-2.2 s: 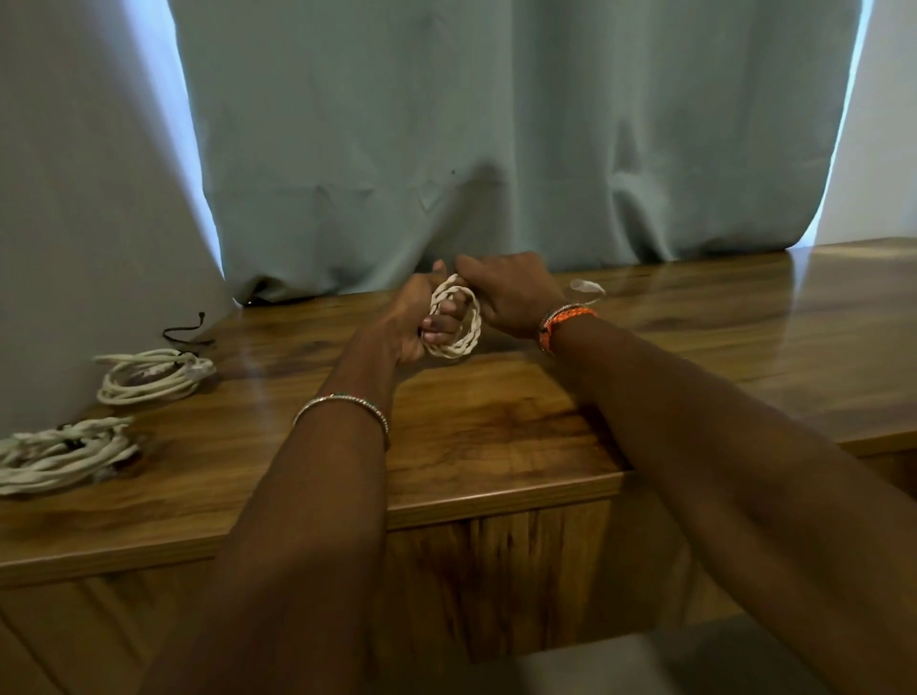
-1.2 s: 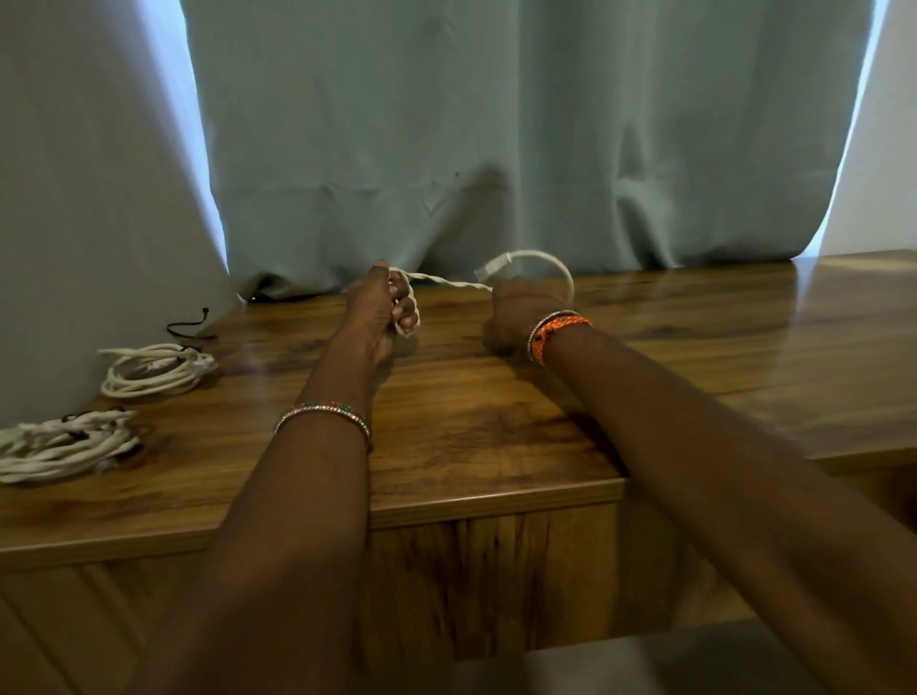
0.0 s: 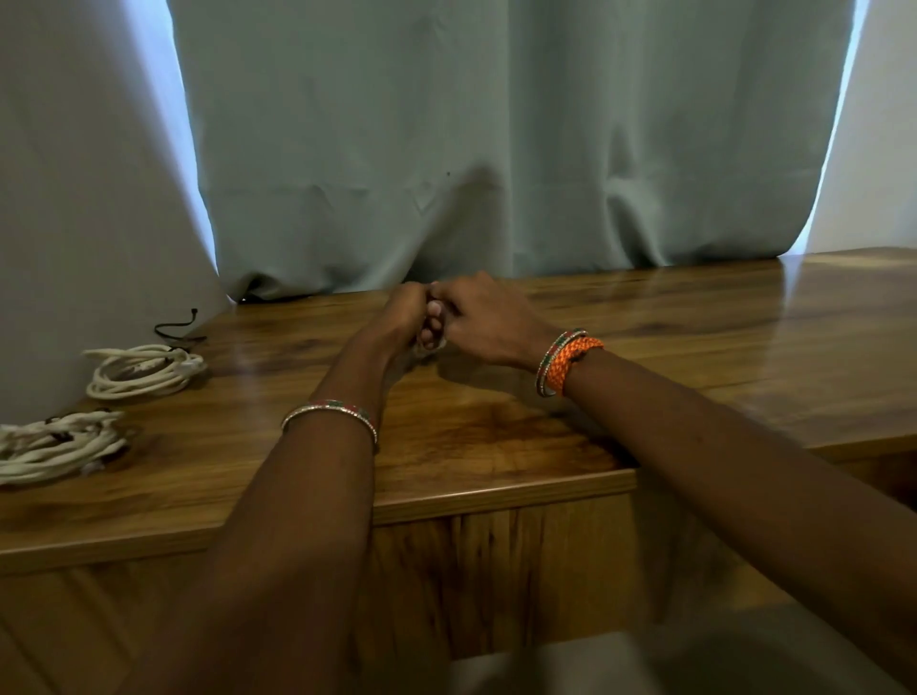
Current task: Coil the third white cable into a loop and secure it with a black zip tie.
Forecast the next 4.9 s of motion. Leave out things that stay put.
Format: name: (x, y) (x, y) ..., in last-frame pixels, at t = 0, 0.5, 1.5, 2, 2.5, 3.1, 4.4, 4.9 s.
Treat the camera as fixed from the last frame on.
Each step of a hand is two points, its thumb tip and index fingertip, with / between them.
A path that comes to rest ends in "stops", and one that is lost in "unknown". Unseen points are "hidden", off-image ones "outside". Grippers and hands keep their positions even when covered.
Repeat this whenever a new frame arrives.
white twisted cable: (428, 341) (478, 274) (442, 248) (482, 311) (445, 293) (466, 290) (453, 267) (461, 271)
left hand: (430, 302)/(435, 306) (468, 250)/(482, 263) (459, 257)/(466, 263) (474, 271)/(492, 289) (412, 231)/(433, 267) (437, 280)/(445, 271) (400, 241)/(410, 263) (408, 236)/(439, 260)
right hand: (433, 305)/(437, 318) (481, 233)/(490, 247) (443, 301)/(432, 295) (468, 252)/(483, 257) (451, 220)/(456, 245) (457, 244)/(463, 253) (426, 242)/(425, 246) (446, 244)/(443, 245)

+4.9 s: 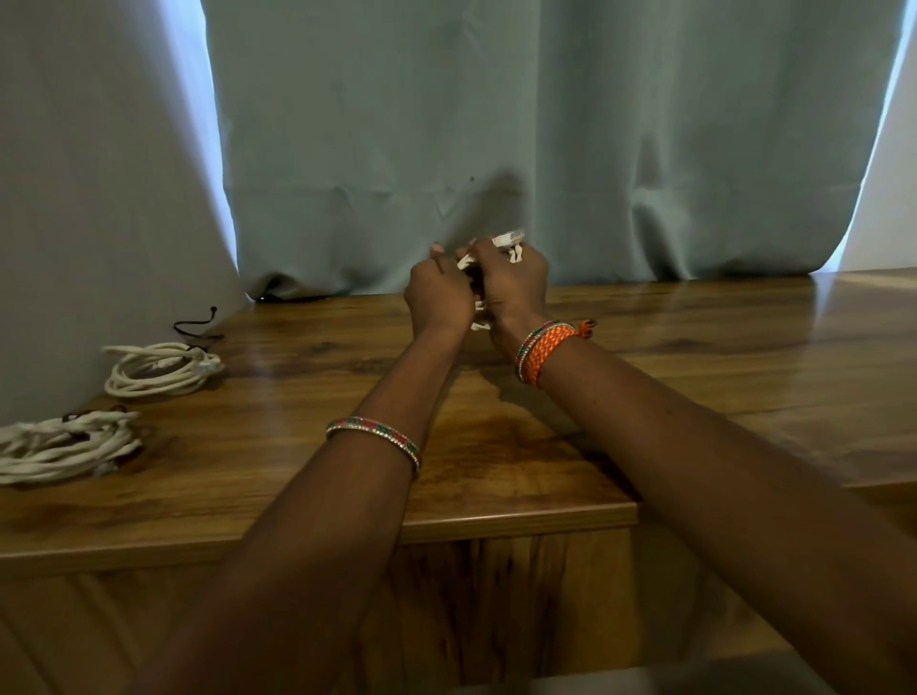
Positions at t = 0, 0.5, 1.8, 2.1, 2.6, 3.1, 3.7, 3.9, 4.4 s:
white twisted cable: (484, 279) (456, 281) (243, 273) (356, 276) (374, 291) (375, 284) (425, 247) (447, 228) (449, 264)
black zip tie: (193, 324) (193, 324) (278, 276) (421, 230) (396, 275) (383, 281) (409, 257) (417, 250) (438, 231)
left hand: (432, 243)/(462, 267) (403, 259)/(425, 279) (162, 219)/(187, 252) (288, 236)/(300, 265) (326, 256)/(324, 263) (317, 252)/(313, 245) (377, 212)/(382, 204) (399, 203)/(403, 187) (416, 254)/(432, 267)
right hand: (471, 251)/(467, 253) (431, 237)/(434, 247) (300, 285)/(300, 296) (443, 251)/(443, 265) (382, 278)/(392, 297) (390, 288)/(387, 303) (411, 267)/(398, 276) (428, 245)/(422, 245) (436, 271)/(435, 268)

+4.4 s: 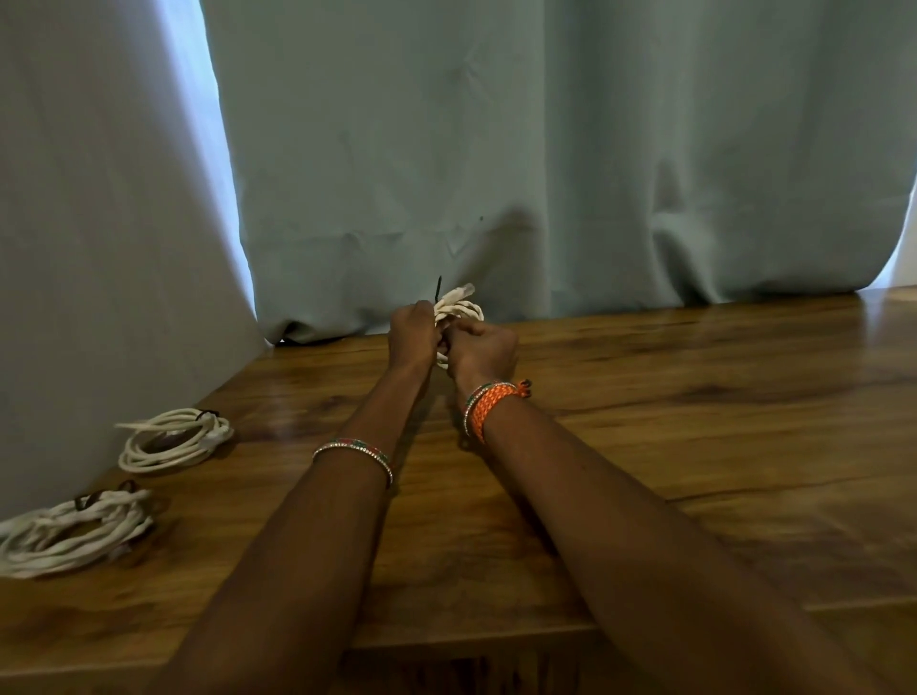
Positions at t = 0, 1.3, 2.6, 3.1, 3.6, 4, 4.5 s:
white twisted cable: (456, 315) (448, 378) (514, 352) (506, 356) (485, 346) (434, 342) (416, 334)
black zip tie: (438, 294) (455, 300) (506, 313) (486, 292) (468, 321) hidden hidden
left hand: (422, 306)/(438, 321) (449, 320)/(452, 333) (514, 277)/(519, 288) (497, 273)/(503, 290) (460, 277)/(467, 289) (386, 296)/(399, 304) (362, 309)/(366, 318)
right hand: (443, 325)/(442, 320) (490, 237)/(480, 261) (519, 288)/(525, 320) unknown

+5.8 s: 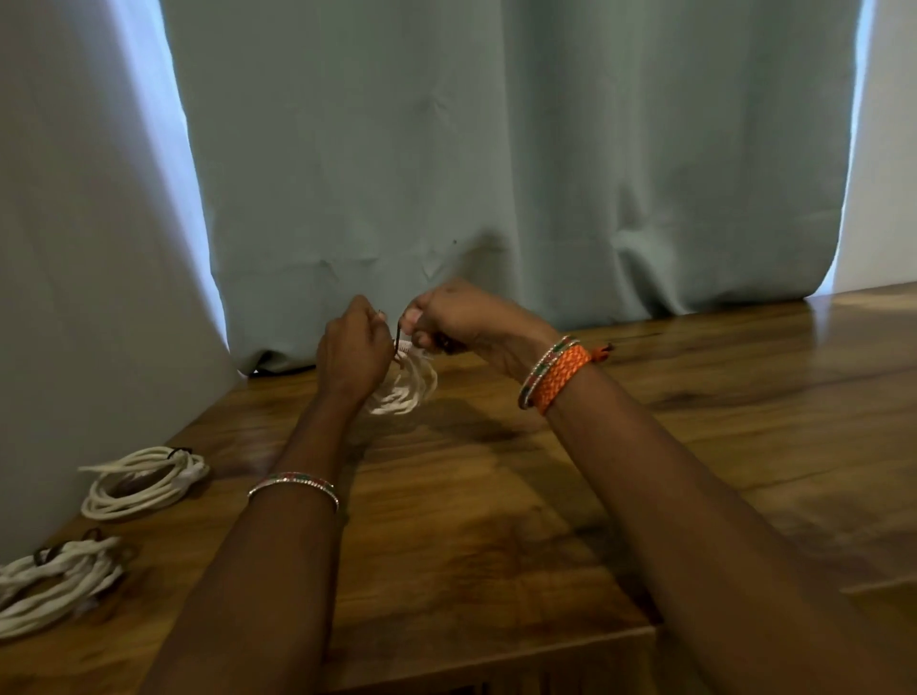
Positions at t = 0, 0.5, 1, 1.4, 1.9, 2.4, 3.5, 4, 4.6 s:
white twisted cable: (405, 381) (486, 359) (487, 355) (465, 353) (397, 344) (409, 363) (460, 355) (457, 357) (452, 357)
black zip tie: (397, 338) (477, 300) (478, 319) (450, 315) (396, 334) (399, 332) (454, 323) (449, 323) (447, 324)
left hand: (376, 311)/(372, 322) (469, 280)/(471, 300) (483, 274)/(486, 294) (440, 276)/(448, 292) (352, 316)/(365, 322) (369, 297)/(375, 306) (444, 292)/(449, 307) (435, 299)/(447, 305) (434, 300)/(446, 302)
right hand: (416, 322)/(408, 334) (481, 241)/(482, 276) (472, 280)/(490, 312) (461, 305)/(464, 320) (391, 344)/(398, 340) (410, 311)/(416, 335) (458, 295)/(458, 290) (450, 302)/(455, 298) (457, 310)/(454, 304)

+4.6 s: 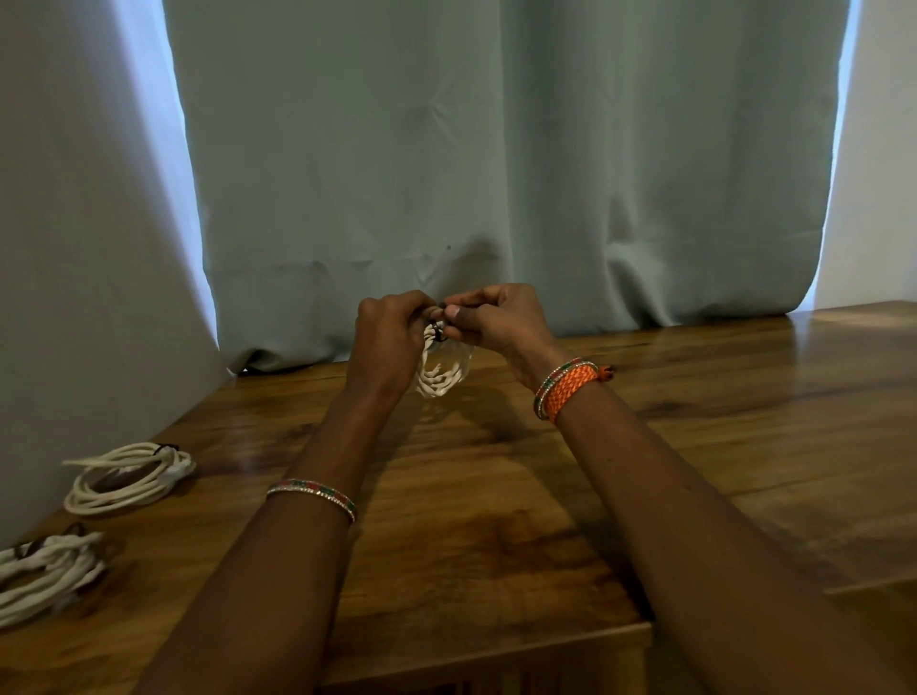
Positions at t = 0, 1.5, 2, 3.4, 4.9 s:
white twisted cable: (443, 361) (466, 371) (426, 370) (467, 359) (459, 307)
black zip tie: (438, 328) (466, 336) (447, 320) (495, 294) (485, 283)
left hand: (427, 305)/(438, 307) (453, 318)/(457, 308) (441, 321)/(440, 328) (487, 312)/(489, 303) (483, 298)/(462, 270)
right hand: (449, 315)/(447, 309) (458, 317)/(461, 317) (463, 304)/(458, 304) (499, 282)/(501, 253) (500, 247)/(504, 240)

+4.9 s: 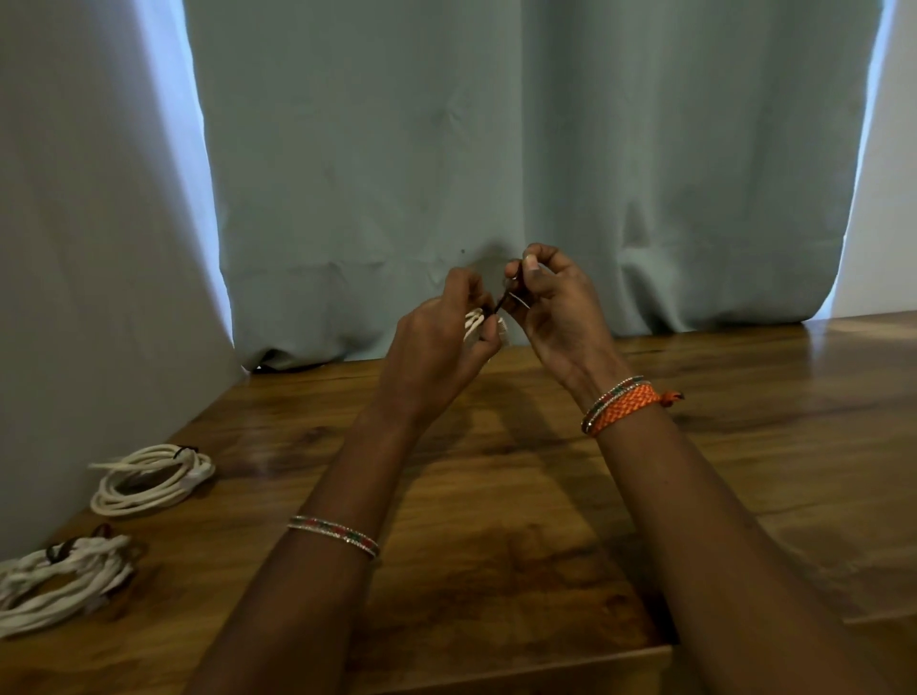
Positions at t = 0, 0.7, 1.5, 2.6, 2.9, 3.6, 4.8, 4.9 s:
white twisted cable: (477, 324) (460, 325) (464, 383) (448, 378) stops
black zip tie: (503, 298) (489, 295) (482, 331) (459, 335) (468, 333) (476, 332) stops
left hand: (501, 315)/(482, 289) (482, 304)/(452, 285) (475, 335)/(453, 313) (459, 327)/(435, 308) (463, 333)/(443, 309) (469, 335)/(450, 306) (463, 341)/(449, 306) (465, 342)/(450, 307)
right hand: (519, 262)/(524, 256) (511, 258)/(513, 257) (491, 319)/(484, 311) (468, 317)/(463, 312) (476, 317)/(470, 308) stops

